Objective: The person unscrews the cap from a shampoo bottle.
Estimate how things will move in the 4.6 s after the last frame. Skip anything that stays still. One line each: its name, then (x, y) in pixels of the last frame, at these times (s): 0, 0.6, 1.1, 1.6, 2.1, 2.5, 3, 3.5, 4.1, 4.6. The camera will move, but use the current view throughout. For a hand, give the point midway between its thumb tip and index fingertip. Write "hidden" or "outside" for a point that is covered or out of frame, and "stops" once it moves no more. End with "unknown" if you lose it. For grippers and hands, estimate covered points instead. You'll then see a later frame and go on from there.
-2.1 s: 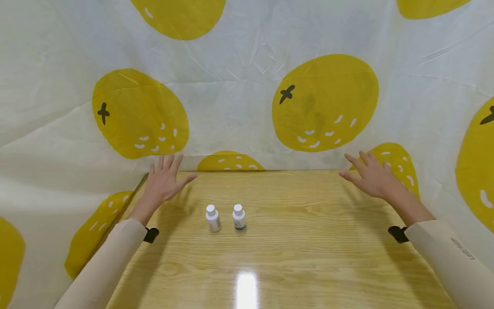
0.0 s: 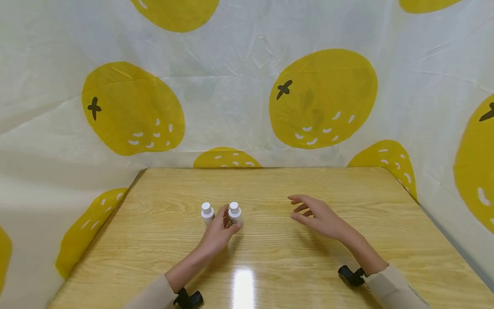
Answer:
small white shampoo bottle: (235, 218) (242, 214) (256, 216) (261, 221) (263, 223) stops
white screw cap: (234, 207) (241, 202) (261, 203) (268, 211) (272, 213) stops
left hand: (239, 214) (251, 213) (267, 214) (273, 222) (275, 226) stops
right hand: (295, 207) (288, 203) (280, 201) (275, 209) (275, 216) (275, 217) (275, 218) stops

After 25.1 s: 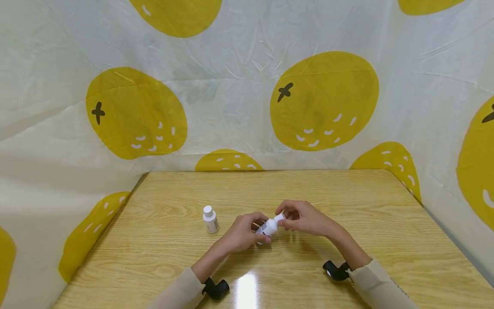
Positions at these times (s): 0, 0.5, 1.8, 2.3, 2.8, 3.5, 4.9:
small white shampoo bottle: (268, 229) (268, 229) (266, 225) (266, 215) (270, 197) (267, 183) (270, 182)
white screw cap: (279, 219) (280, 219) (292, 206) stops
left hand: (276, 233) (276, 233) (275, 227) (275, 215) (277, 196) (274, 182) (273, 183)
right hand: (282, 222) (284, 221) (295, 210) (301, 207) stops

